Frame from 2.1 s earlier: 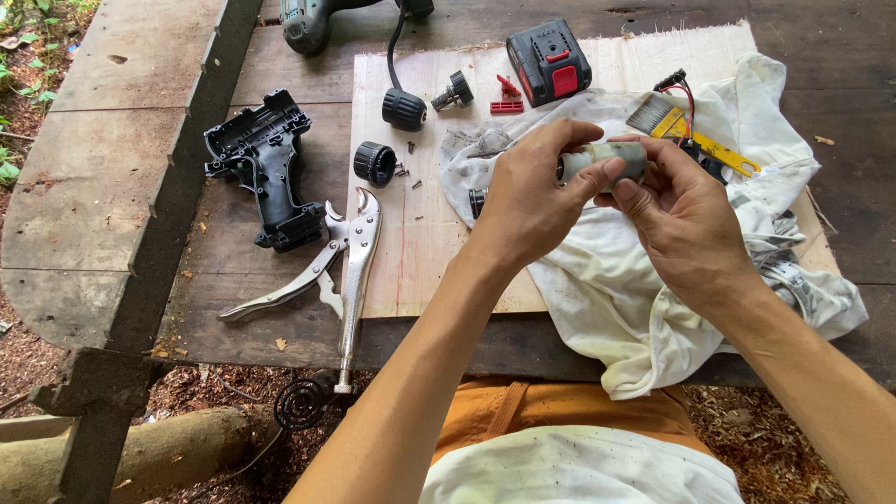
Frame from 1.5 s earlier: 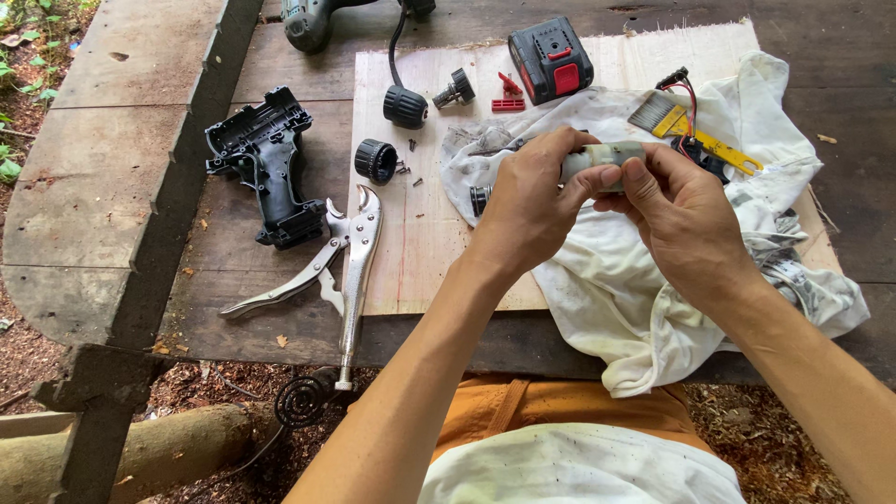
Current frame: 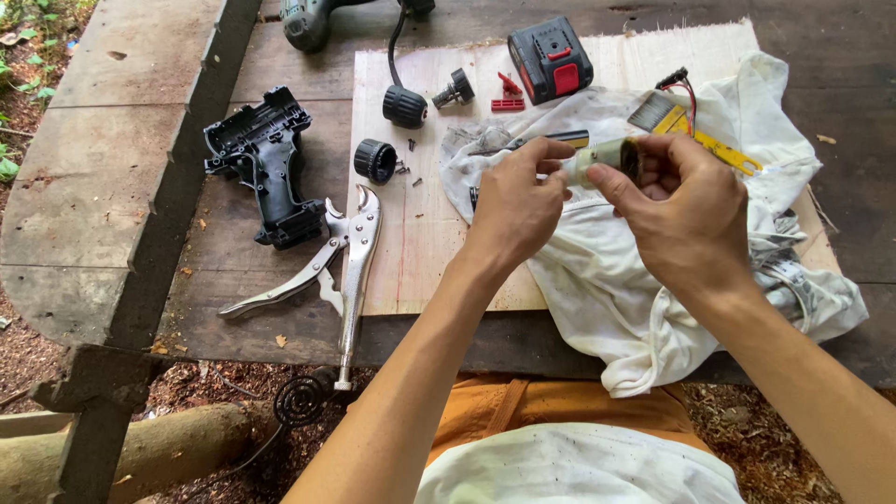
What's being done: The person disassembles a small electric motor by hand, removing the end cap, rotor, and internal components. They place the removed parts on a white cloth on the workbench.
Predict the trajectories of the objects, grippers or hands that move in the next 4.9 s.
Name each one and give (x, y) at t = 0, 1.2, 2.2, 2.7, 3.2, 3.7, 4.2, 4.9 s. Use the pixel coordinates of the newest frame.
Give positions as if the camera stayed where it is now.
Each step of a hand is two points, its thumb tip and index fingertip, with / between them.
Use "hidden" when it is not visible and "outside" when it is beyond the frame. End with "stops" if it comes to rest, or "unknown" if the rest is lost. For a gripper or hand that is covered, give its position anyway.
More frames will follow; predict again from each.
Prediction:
pale grey cylindrical motor gearbox: (603, 162) (651, 137) (609, 163) (611, 157) (624, 157) (621, 149) (620, 156) (622, 168)
left hand: (560, 170)/(566, 152) (555, 149)/(564, 131) (509, 152)/(524, 142) (614, 180)/(590, 128) (628, 137)/(588, 145) (606, 124)/(582, 149) (607, 146)/(585, 142) (623, 190)/(626, 139)
right hand: (592, 176)/(622, 157) (694, 128)/(636, 130) (605, 164)/(633, 138) (657, 140)/(615, 150) (660, 138)/(617, 154) (674, 126)/(620, 149) (663, 138)/(609, 168) (653, 151)/(614, 168)

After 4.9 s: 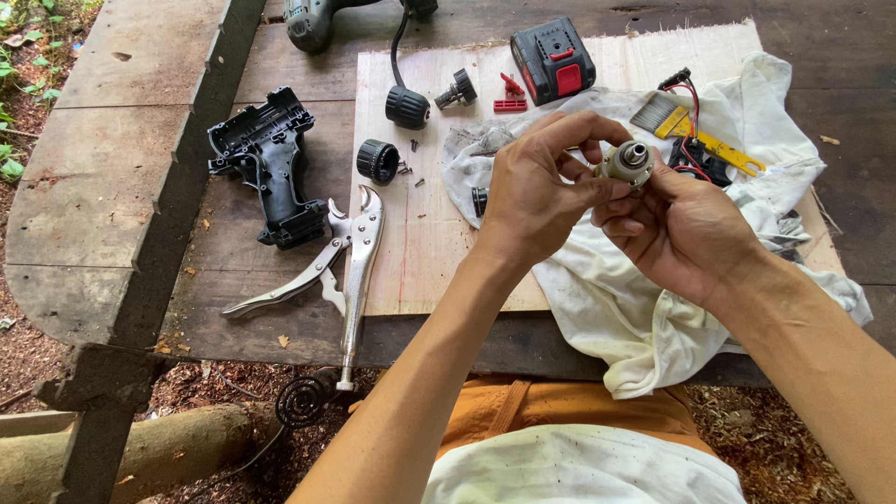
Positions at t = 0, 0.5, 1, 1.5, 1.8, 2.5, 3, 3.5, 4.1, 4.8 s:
pale grey cylindrical motor gearbox: (626, 165) (630, 164) (635, 164) (639, 162) (639, 160) (629, 159) (623, 154) (630, 153) (626, 156) (606, 167)
left hand: (627, 188)/(630, 136) (629, 196)/(633, 135) (629, 195)/(629, 128) (627, 193)/(623, 126) (624, 187)/(625, 124) (610, 189)/(612, 134) (616, 183)/(603, 128) (624, 179)/(613, 125) (611, 181)/(614, 126) (619, 189)/(594, 164)
right hand: (657, 149)/(617, 166) (645, 159)/(609, 161) (641, 170)/(607, 165) (647, 163)/(616, 157) (650, 157)/(610, 149) (665, 141)/(604, 142) (659, 142)/(604, 143) (642, 156)/(603, 148) (649, 153)/(593, 149) (643, 149)/(606, 180)

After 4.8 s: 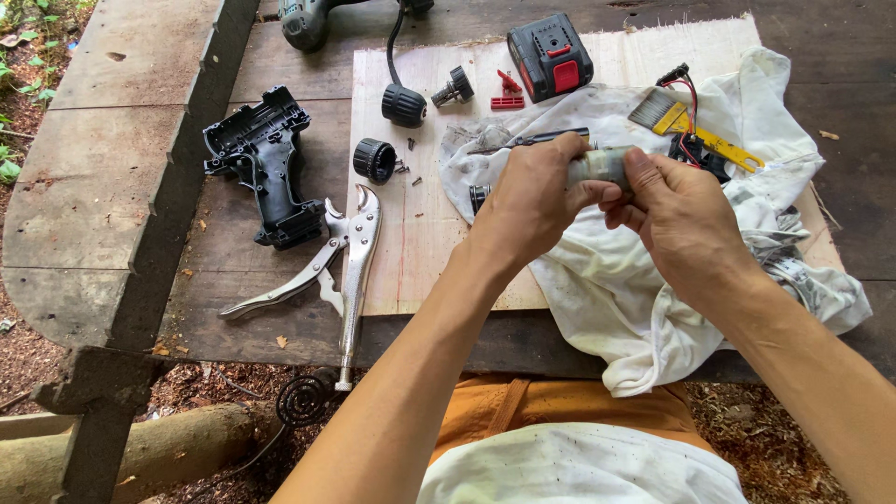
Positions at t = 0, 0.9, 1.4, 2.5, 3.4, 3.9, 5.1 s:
pale grey cylindrical motor gearbox: (602, 168) (612, 151) (607, 153) (588, 161) (593, 169) (597, 168) (580, 199)
left hand: (615, 190)/(591, 165) (607, 171)/(617, 134) (598, 174)/(609, 132) (591, 179)/(585, 156) (579, 138)/(580, 199) (583, 144)/(582, 201) (574, 176)/(551, 212)
right hand: (639, 150)/(602, 181) (588, 176)/(637, 135) (585, 178)/(627, 130) (599, 171)/(619, 156) (624, 156)/(588, 151) (626, 153)/(599, 147) (602, 196)/(604, 200)

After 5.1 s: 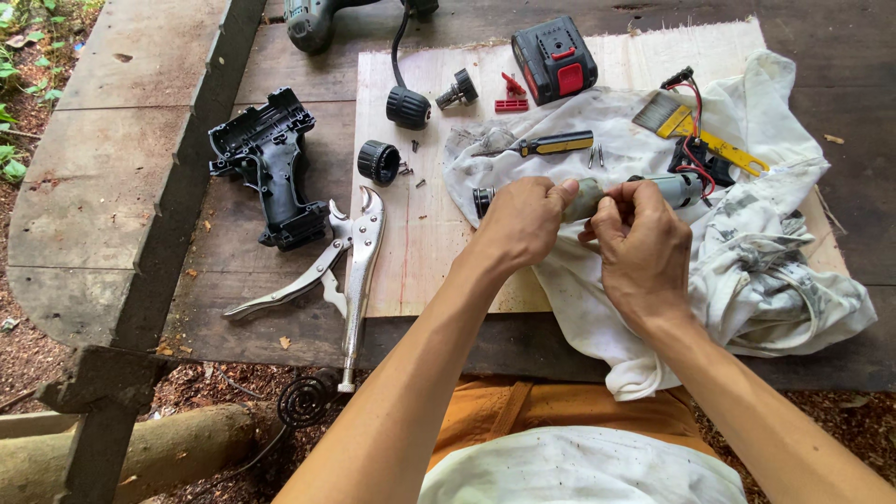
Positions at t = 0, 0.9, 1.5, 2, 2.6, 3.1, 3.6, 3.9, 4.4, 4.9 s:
pale grey cylindrical motor gearbox: (582, 199) (583, 179) (569, 179) (573, 188) (575, 191) (567, 187) (574, 179) (576, 177) stops
left hand: (577, 177)/(553, 213) (581, 203)/(577, 168) (587, 207)/(572, 161) (588, 215)/(576, 177) (573, 214)/(572, 179) (578, 214)/(570, 172) (589, 208)/(585, 164) (587, 206)/(584, 167) (592, 201)/(595, 151) (589, 208)/(580, 145)
right hand: (604, 196)/(606, 201) (595, 197)/(618, 176) (602, 196)/(601, 189) (598, 209)/(612, 189) (591, 210)/(613, 196) (614, 179)/(617, 182) (624, 182)/(607, 170) (626, 186)/(622, 180) (623, 153)/(626, 142) (613, 165)/(618, 156)

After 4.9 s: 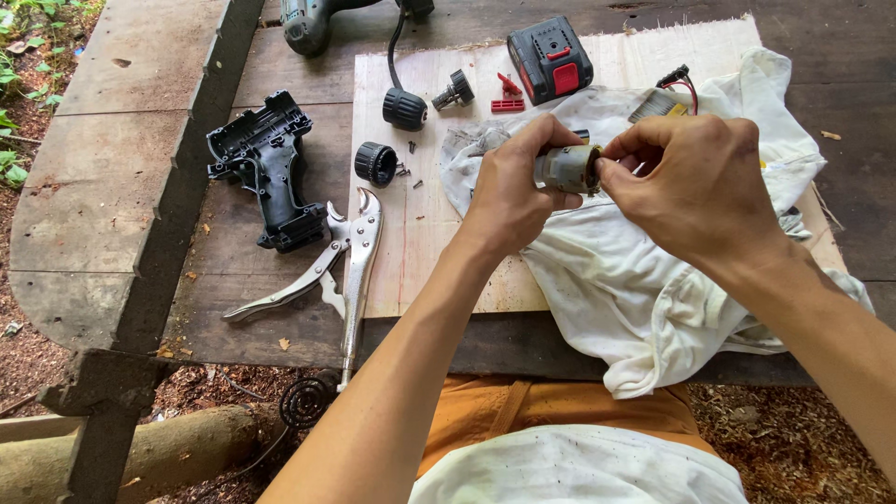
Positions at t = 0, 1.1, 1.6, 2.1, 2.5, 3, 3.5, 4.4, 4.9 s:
pale grey cylindrical motor gearbox: (568, 168) (566, 160) (570, 176) (573, 164) (573, 146) (601, 146) (609, 157) (616, 160) (623, 159)
left hand: (583, 206)/(573, 144) (587, 194)/(574, 148) (596, 197)/(581, 170) (586, 165)/(586, 159) (588, 151)/(586, 157) (584, 137)/(583, 119) (584, 155)/(568, 149) (595, 149)/(587, 148) (591, 151)/(585, 152)
right hand: (606, 162)/(611, 153) (594, 181)/(599, 166) (589, 192)/(611, 174) (615, 152)/(615, 140) (585, 171)/(582, 158) (605, 168)/(612, 164) (588, 175)/(608, 179) (614, 182)/(613, 191) (620, 182)/(618, 173)

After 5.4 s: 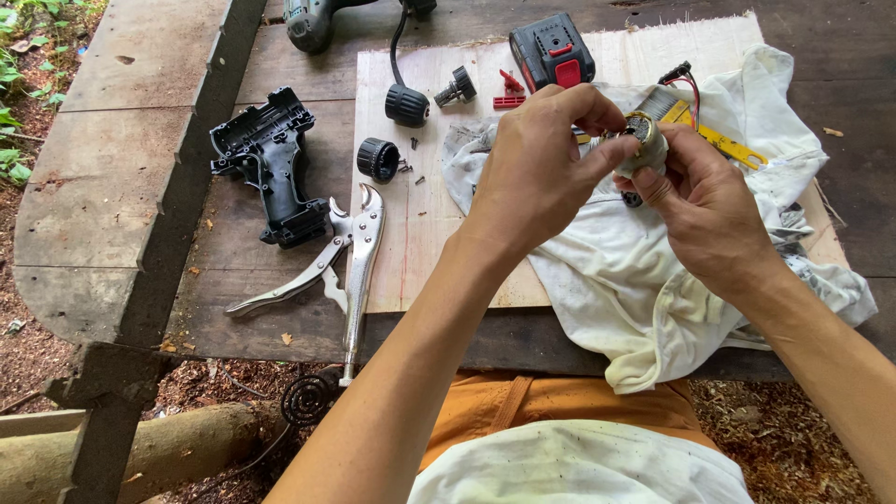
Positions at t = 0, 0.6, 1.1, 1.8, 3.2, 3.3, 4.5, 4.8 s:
pale grey cylindrical motor gearbox: (641, 146) (632, 154) (627, 144) (627, 164) (624, 163) (622, 161) (613, 155) (620, 164)
left hand: (636, 142)/(618, 122) (624, 158)/(601, 150) (615, 149)/(592, 143) (621, 185)/(594, 163) (616, 172)/(589, 158) (610, 170)/(586, 161) (607, 164)/(584, 153) (611, 166)/(590, 162)
right hand: (635, 171)/(622, 150) (617, 175)/(610, 165) (611, 166)/(604, 144) (613, 187)/(613, 157) (611, 187)/(604, 155) (612, 187)/(607, 157) (607, 181)/(603, 153) (611, 187)/(607, 163)

